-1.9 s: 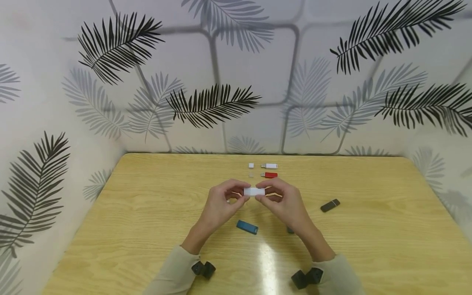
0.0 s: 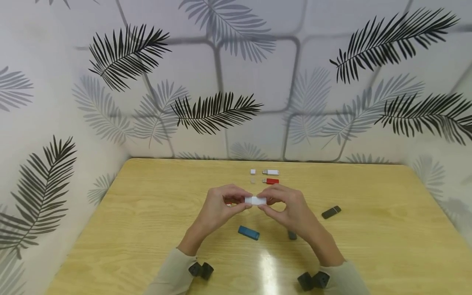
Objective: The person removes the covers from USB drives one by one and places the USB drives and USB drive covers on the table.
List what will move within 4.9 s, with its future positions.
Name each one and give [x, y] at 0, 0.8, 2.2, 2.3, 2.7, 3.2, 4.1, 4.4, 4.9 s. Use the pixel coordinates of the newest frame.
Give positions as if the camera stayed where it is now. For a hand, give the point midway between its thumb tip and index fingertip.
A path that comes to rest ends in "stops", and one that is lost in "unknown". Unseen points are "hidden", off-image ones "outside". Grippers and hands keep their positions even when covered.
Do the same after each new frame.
white USB drive: [259, 201] [262, 203] [280, 191] [281, 189] [277, 186] [275, 190] [271, 192] stops
white USB cap: [248, 200] [248, 202] [241, 193] [240, 192] [245, 189] [251, 192] stops
left hand: [252, 197] [247, 196] [244, 190] [243, 189] [247, 186] [252, 188] stops
right hand: [258, 199] [266, 199] [280, 189] [280, 188] [278, 185] [276, 187] [272, 189] stops

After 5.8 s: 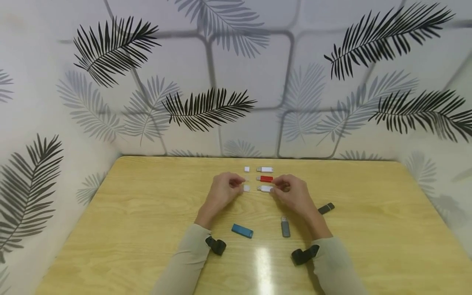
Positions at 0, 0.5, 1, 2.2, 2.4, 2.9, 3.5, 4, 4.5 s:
red USB drive: hidden [223, 197] [223, 197] [231, 195] [235, 195] [246, 196] [251, 198] [253, 195] [254, 194]
clear USB cap: hidden [223, 205] [223, 205] [230, 203] [233, 203] [244, 205] [247, 208] [248, 201] [245, 195]
left hand: [244, 182] [236, 181] [230, 186] [234, 192] [238, 192] [248, 193] [251, 195] [249, 196] [247, 192]
right hand: [271, 183] [271, 181] [270, 185] [255, 189] [253, 190] [252, 190] [255, 190] stops

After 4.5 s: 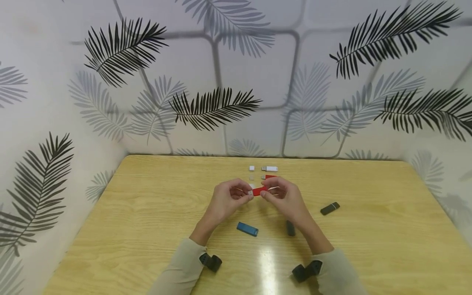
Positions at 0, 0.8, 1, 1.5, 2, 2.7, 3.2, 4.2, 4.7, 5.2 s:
red USB drive: [259, 192] [261, 195] [262, 194] [262, 194] [262, 194] [277, 192] [277, 191] [274, 193] [272, 196] [272, 197]
clear USB cap: [250, 193] [252, 195] [253, 194] [253, 193] [253, 193] [241, 188] [244, 192] [246, 195] stops
left hand: [252, 191] [255, 193] [256, 192] [255, 191] [255, 192] [243, 185] [246, 189] [248, 191] stops
right hand: [261, 186] [260, 193] [260, 192] [262, 191] [262, 192] [276, 191] [276, 190] [273, 191] stops

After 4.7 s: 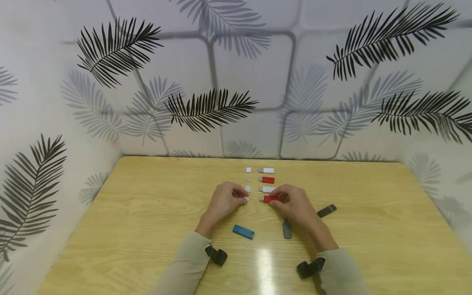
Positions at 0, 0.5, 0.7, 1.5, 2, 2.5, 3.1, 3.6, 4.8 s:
blue USB drive: [246, 233] [246, 233] [246, 233] [246, 233] [246, 233] [246, 233] [246, 233] [246, 231] [250, 214]
blue USB cap: [236, 228] [236, 228] [236, 228] [236, 228] [236, 228] [236, 228] [236, 227] [237, 226] [240, 211]
left hand: [248, 194] [248, 194] [248, 194] [247, 194] [244, 196] [243, 206] [244, 218] [241, 221] [244, 208]
right hand: [268, 195] [268, 196] [268, 195] [269, 195] [270, 191] [268, 193] [266, 197] [257, 201] [251, 212]

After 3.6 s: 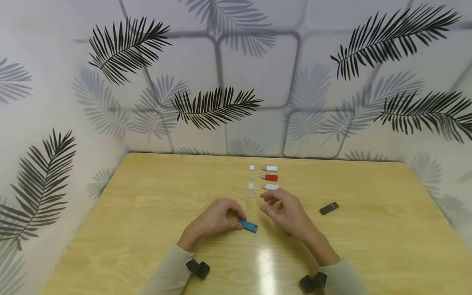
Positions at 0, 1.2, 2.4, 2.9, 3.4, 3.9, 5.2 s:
blue USB drive: [249, 226] [254, 210] [259, 206] [260, 206] [263, 205] [265, 206] [286, 195]
blue USB cap: [240, 222] [244, 207] [248, 205] [250, 204] [251, 204] [253, 205] [243, 195]
left hand: [245, 217] [248, 204] [254, 201] [254, 201] [256, 201] [255, 200] [246, 192]
right hand: [261, 198] [255, 208] [260, 204] [261, 203] [263, 204] [267, 203] [287, 194]

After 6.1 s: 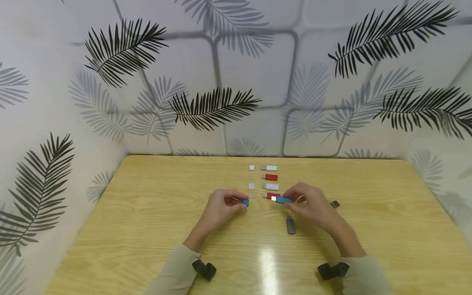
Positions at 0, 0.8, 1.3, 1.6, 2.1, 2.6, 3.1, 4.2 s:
blue USB drive: [282, 200] [276, 204] stops
right hand: [281, 198] [277, 202] [275, 202] [275, 203] [273, 203] [274, 202] [276, 199] [284, 207]

